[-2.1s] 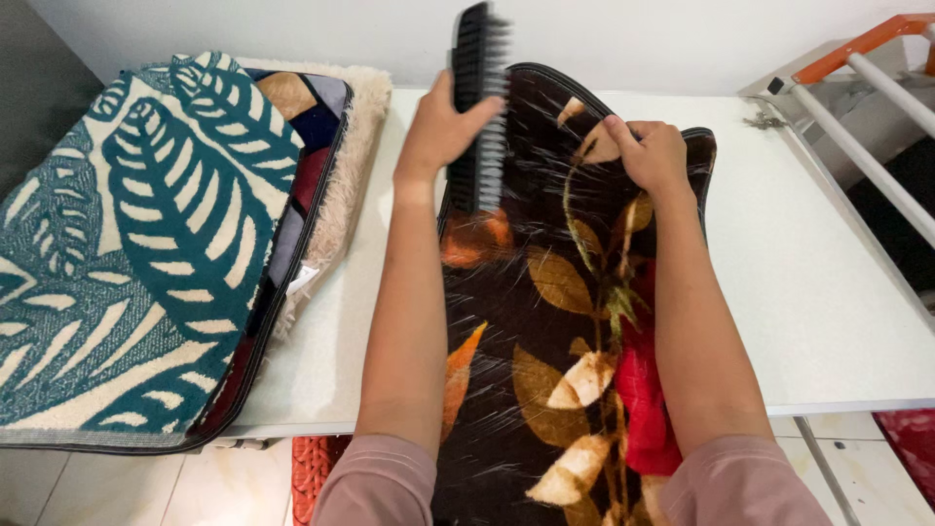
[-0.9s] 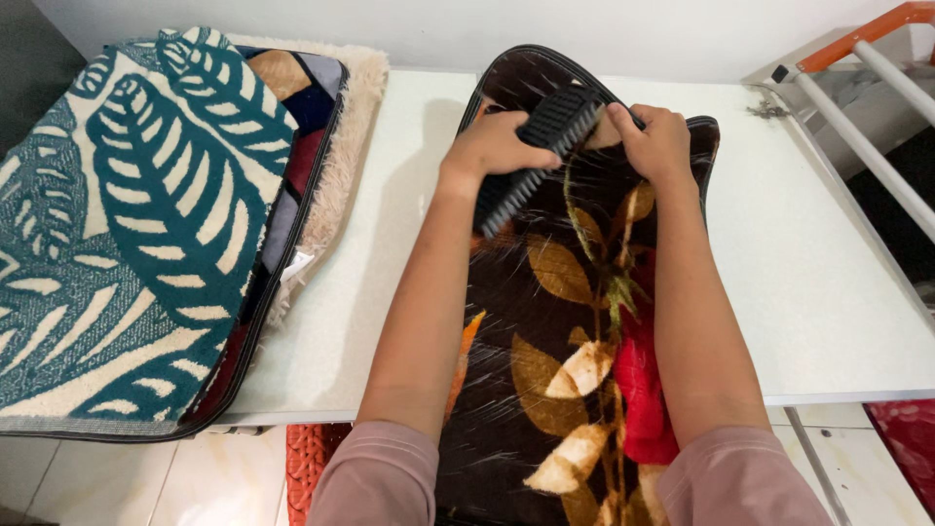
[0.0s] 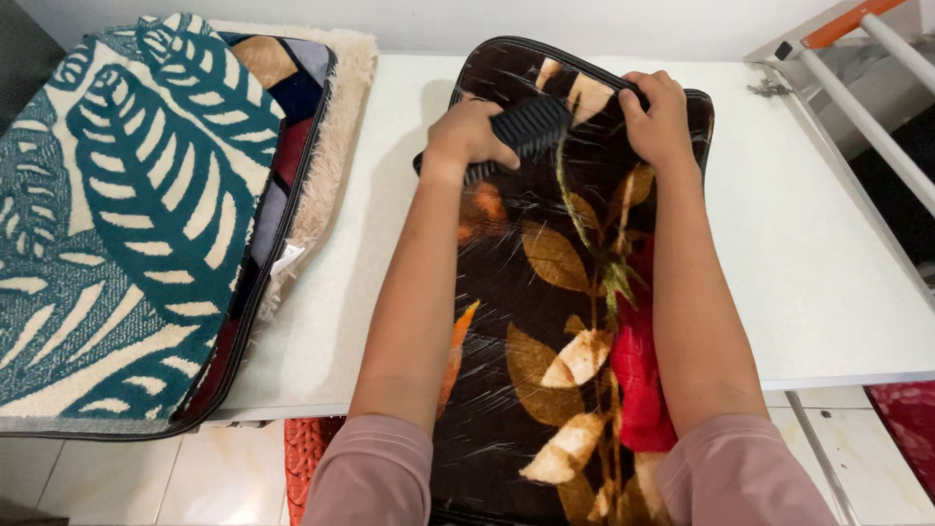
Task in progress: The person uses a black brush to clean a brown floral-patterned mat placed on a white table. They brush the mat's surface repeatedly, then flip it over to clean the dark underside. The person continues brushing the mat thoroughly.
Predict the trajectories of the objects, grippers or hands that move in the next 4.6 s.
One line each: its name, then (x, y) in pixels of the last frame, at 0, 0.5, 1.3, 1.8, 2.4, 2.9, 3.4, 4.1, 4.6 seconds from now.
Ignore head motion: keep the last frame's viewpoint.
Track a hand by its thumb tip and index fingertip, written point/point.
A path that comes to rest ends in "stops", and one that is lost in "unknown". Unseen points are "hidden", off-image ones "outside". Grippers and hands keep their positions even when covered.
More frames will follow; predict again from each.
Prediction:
black scrub brush: (495, 143) (521, 129) (472, 59) (490, 149) (537, 128) (477, 117) (516, 140) (507, 143) (469, 108)
left hand: (513, 172)/(503, 130) (524, 161)/(524, 97) (497, 80)/(458, 25) (511, 175)/(506, 119) (550, 143)/(545, 89) (504, 135)/(480, 79) (523, 164)/(529, 121) (494, 163)/(520, 111) (482, 132)/(484, 75)
right hand: (623, 94)/(627, 80) (623, 92)/(629, 78) (619, 97)/(627, 77) (613, 100)/(622, 80) (622, 98)/(627, 76) (611, 95)/(615, 79) (612, 96)/(611, 82) stops

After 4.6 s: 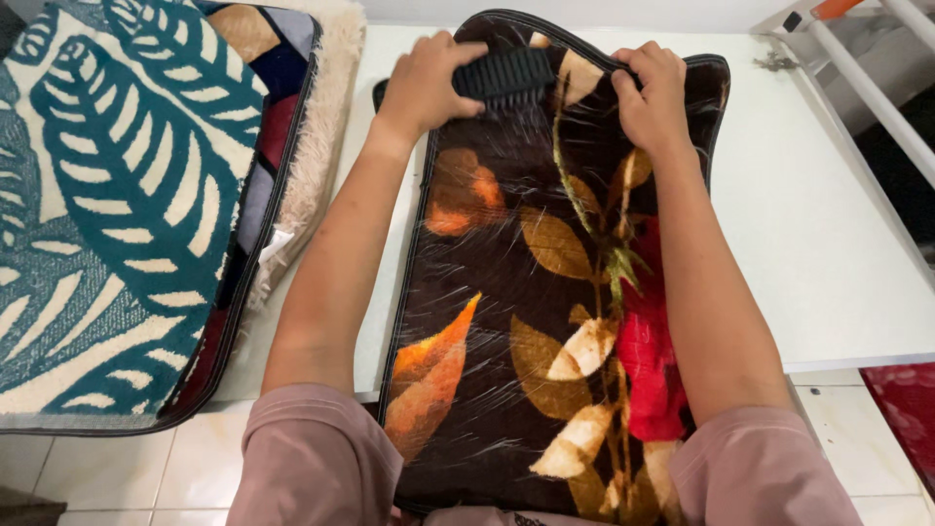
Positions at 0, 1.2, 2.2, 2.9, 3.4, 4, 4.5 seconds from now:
black scrub brush: (467, 83) (461, 39) (441, 42) (485, 101) (509, 55) (470, 74) (542, 170)
left hand: (481, 109)/(484, 46) (484, 54)/outside (466, 59)/outside (504, 131)/(494, 63) (538, 68)/(500, 17) (501, 61)/(452, 29) (545, 195)/(556, 136)
right hand: (621, 77)/(615, 59) (619, 63)/(626, 66) (611, 61)/(629, 92) (608, 64)/(626, 91) (656, 57)/(634, 69) (640, 70)/(628, 65) (642, 69)/(633, 67)

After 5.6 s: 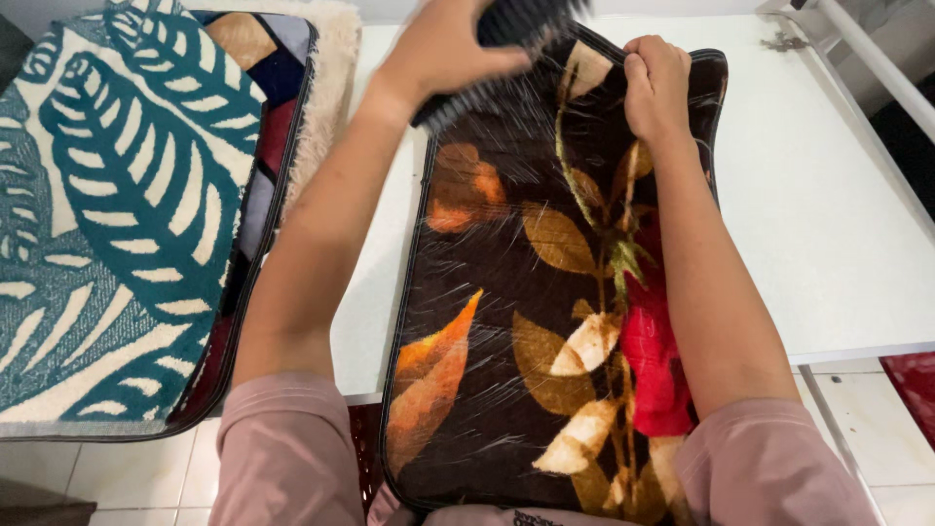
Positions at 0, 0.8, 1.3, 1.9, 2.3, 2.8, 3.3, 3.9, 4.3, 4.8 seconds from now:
black scrub brush: (500, 54) (493, 67) (556, 86) (452, 47) (517, 112) (455, 17) (493, 109) (420, 42) (535, 137) (453, 114)
left hand: (525, 86)/(514, 42) (501, 86)/(487, 30) (564, 108)/(546, 57) (483, 35)/outside (527, 141)/(529, 76) (476, 52)/outside (508, 134)/(503, 76) (445, 28)/(403, 7) (564, 144)/(521, 106) (477, 118)/(450, 96)
right hand: (633, 58)/(627, 54) (632, 81)/(624, 50) (630, 82)/(640, 48) (623, 81)/(629, 58) (624, 79)/(634, 59) (622, 81)/(631, 57) (622, 79)/(630, 58) (618, 82)/(628, 56) stops

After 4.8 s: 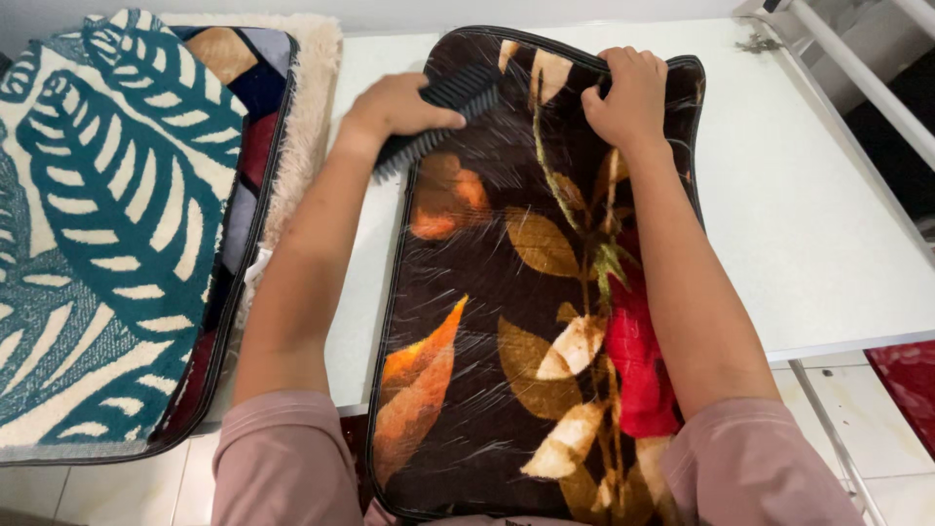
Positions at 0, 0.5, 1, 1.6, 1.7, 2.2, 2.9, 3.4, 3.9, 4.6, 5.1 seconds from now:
black scrub brush: (435, 123) (470, 52) (516, 79) (639, 68) (655, 68) (530, 104) (631, 82) (523, 113) (630, 88) (589, 68) (555, 59)
left hand: (458, 126)/(432, 106) outside (546, 55)/(499, 47) (488, 94)/(447, 55) (481, 94)/(434, 61) (434, 39)/(446, 68) (431, 41)/(449, 66) (431, 39)/(456, 72) (465, 56)/(468, 73) (437, 75)/(447, 76) (446, 75)/(451, 83)
right hand: (594, 88)/(603, 63) (602, 88)/(608, 52) (575, 71)/(567, 54) (672, 35)/(603, 26) (680, 38)/(623, 41) (531, 126)/(530, 55) (619, 67)/(646, 22) (505, 119)/(513, 66) (619, 66)/(644, 29) (580, 68)/(605, 16) (540, 87)/(562, 12)

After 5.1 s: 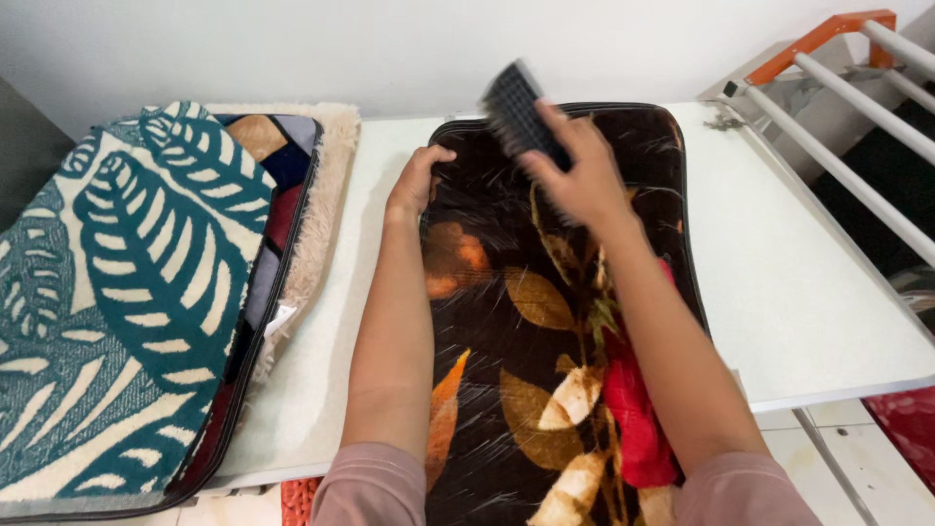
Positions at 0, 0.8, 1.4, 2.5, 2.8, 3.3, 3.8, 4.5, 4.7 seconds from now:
black scrub brush: (541, 140) (598, 124) (561, 148) (595, 148) (544, 161) (537, 160) (564, 130) (616, 154) (589, 147)
left hand: (448, 151)/(452, 158) (447, 151)/(446, 163) (447, 154)/(450, 158) (450, 138)/(460, 143) (444, 137)/(454, 143) (446, 138)/(456, 142) (443, 128)/(448, 136) (512, 136)/(496, 138) (494, 143)/(490, 140)
right hand: (529, 162)/(545, 105) (586, 138)/(613, 85) (550, 159)/(569, 111) (578, 167)/(596, 132) (539, 190)/(540, 150) (530, 186)/(531, 146) (557, 149)/(582, 106) (609, 137)/(638, 113) (581, 133)/(606, 98)

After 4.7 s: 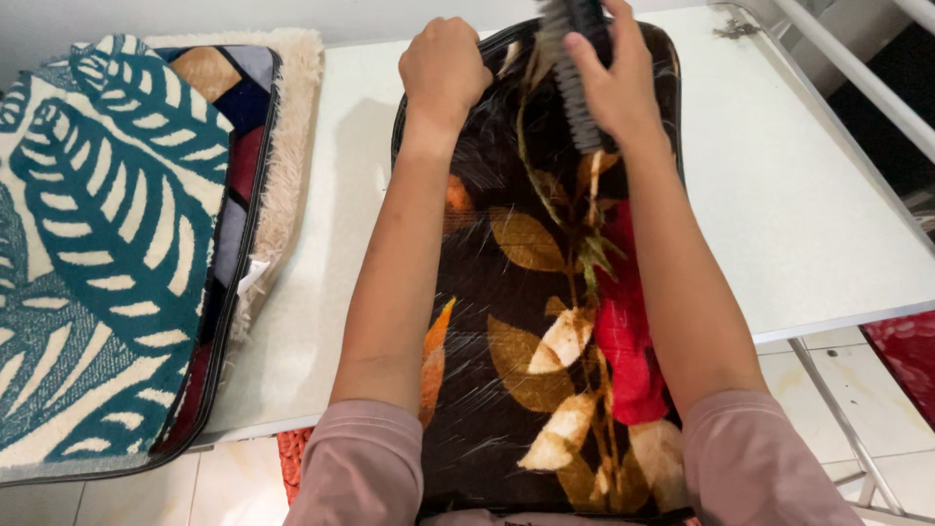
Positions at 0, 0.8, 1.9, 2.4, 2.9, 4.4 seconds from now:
black scrub brush: (581, 61) (627, 72) (627, 59) (521, 78) (616, 52) (575, 75)
left hand: (473, 63)/(468, 60) (486, 80)/(483, 83) (475, 82)/(471, 82) (459, 97)/(459, 86) (469, 95)/(464, 83) (471, 97)/(461, 94)
right hand: (572, 44)/outside (622, 48)/(660, 21) (611, 40)/outside (510, 104)/(525, 28) (597, 47)/outside (559, 81)/(583, 21)

